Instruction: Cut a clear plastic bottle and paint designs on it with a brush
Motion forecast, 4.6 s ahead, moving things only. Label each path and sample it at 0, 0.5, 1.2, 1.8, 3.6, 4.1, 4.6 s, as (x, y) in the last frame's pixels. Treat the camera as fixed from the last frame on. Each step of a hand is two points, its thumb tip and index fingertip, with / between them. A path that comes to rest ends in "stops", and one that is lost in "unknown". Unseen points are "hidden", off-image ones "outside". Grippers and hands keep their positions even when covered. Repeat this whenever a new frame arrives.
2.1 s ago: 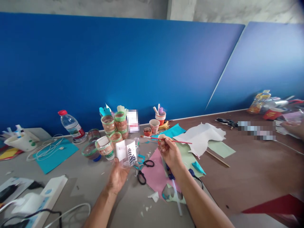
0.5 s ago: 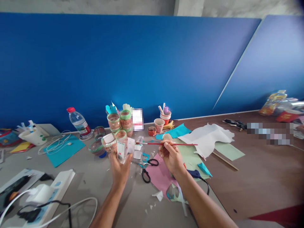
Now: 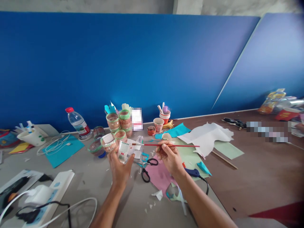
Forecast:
cut clear plastic bottle piece with label: (128, 151) (129, 150) (131, 151) (140, 151) (130, 148) stops
long red paintbrush: (166, 145) (165, 147) (170, 156) (150, 159) (170, 150) (173, 147) (174, 145)
left hand: (132, 154)/(119, 146) (132, 154)/(119, 146) (134, 155)/(127, 148) (138, 158)/(139, 150) (132, 151)/(128, 148) stops
right hand: (162, 144)/(160, 145) (160, 146)/(157, 147) (158, 145)/(156, 141) (140, 165)/(146, 142) (163, 146)/(155, 149) (166, 141)/(160, 144) (169, 139)/(162, 143)

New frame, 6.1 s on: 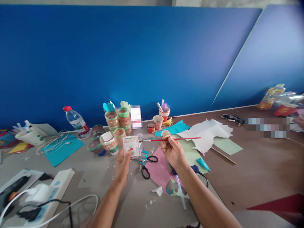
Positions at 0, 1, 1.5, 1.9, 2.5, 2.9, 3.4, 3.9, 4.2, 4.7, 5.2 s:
long red paintbrush: (170, 139) (171, 138) (171, 138) (174, 139) (176, 141) (177, 138) (172, 138) (173, 141) (173, 143) (176, 143) (178, 143)
right hand: (169, 137)/(164, 139) (169, 135)/(163, 138) (167, 137)/(162, 138) (169, 136)/(164, 138) (167, 139)/(162, 141) (172, 135)/(167, 137) (170, 135)/(165, 137) (168, 139)/(162, 142) (166, 141)/(160, 145) (166, 141)/(161, 144) (167, 142)/(161, 147)

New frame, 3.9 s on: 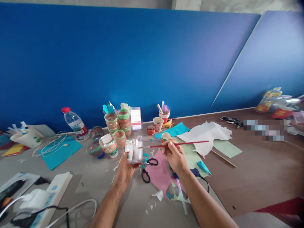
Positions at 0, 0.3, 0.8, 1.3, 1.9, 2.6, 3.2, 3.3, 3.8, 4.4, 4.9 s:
long red paintbrush: (174, 144) (174, 147) (178, 146) (179, 147) (178, 150) (180, 150) (180, 149) (180, 148) (175, 148) (177, 154) (178, 154)
left hand: (128, 151)/(134, 152) (128, 151)/(133, 152) (128, 151)/(135, 152) (125, 151)/(133, 151) (125, 150)/(133, 149) (126, 150)/(134, 147) (127, 150)/(133, 148) (127, 150)/(133, 148) (130, 152)/(132, 146) (132, 153)/(130, 149) (133, 154)/(127, 149)
right hand: (169, 142)/(164, 146) (167, 145)/(162, 148) (168, 145)/(162, 148) (168, 145)/(162, 151) (166, 148)/(160, 154) (168, 148)/(160, 152) (168, 146)/(161, 151) (168, 146)/(161, 151) (167, 146)/(161, 150) (162, 152)/(156, 156) (162, 152)/(155, 156)

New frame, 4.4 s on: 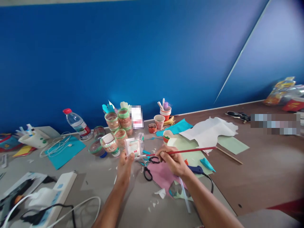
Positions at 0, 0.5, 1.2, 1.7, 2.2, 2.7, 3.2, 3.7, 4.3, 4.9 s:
cut clear plastic bottle piece with label: (133, 147) (133, 148) (132, 148) (133, 148) (134, 149) (141, 150) (142, 149) (133, 145) stops
long red paintbrush: (178, 152) (179, 152) (177, 151) (179, 152) (167, 160) (153, 163) (156, 161) (180, 153) (179, 156) (179, 159)
left hand: (132, 152)/(131, 147) (134, 153)/(128, 147) (135, 153)/(127, 148) (136, 154)/(127, 149) (137, 155)/(130, 149) (138, 158)/(137, 150) (141, 158)/(142, 148) (132, 153)/(130, 149) stops
right hand: (163, 150)/(157, 155) (162, 151)/(156, 155) (163, 150)/(157, 155) (163, 151)/(157, 155) (154, 149)/(151, 143) (142, 162)/(145, 142) (146, 161)/(149, 138) (166, 145)/(158, 145) (162, 151)/(155, 154) (160, 153)/(155, 156)

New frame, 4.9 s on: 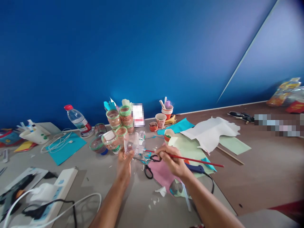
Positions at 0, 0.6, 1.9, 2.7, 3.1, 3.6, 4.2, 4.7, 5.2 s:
long red paintbrush: (181, 158) (183, 154) (181, 148) (184, 152) (180, 160) (180, 158) (181, 163) (182, 159) (178, 158)
left hand: (133, 150)/(130, 146) (131, 150)/(132, 147) (125, 147)/(134, 144) (132, 149)/(131, 147) (136, 150)/(129, 146) (137, 152)/(127, 146) (137, 153)/(123, 145) (136, 152)/(122, 145) (136, 152)/(121, 144)
right hand: (162, 151)/(157, 154) (164, 148)/(159, 153) (165, 142)/(162, 150) (169, 142)/(162, 148) (160, 151)/(155, 157) (162, 149)/(157, 156) (159, 153)/(155, 157) (161, 149)/(157, 156) (160, 149)/(156, 157)

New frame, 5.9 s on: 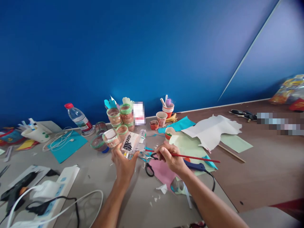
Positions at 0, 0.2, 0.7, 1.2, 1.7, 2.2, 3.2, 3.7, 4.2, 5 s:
long red paintbrush: (181, 156) (182, 155) (175, 158) (182, 155) (182, 157) (183, 159) (183, 155) (179, 157) (182, 158) (187, 152)
right hand: (161, 145)/(158, 154) (162, 146)/(158, 153) (157, 151)/(155, 160) (163, 145)/(158, 152) (163, 146)/(158, 150) (162, 148)/(157, 154) (164, 145)/(158, 152) (161, 149)/(158, 158) (161, 150)/(158, 159) (168, 141)/(163, 149)

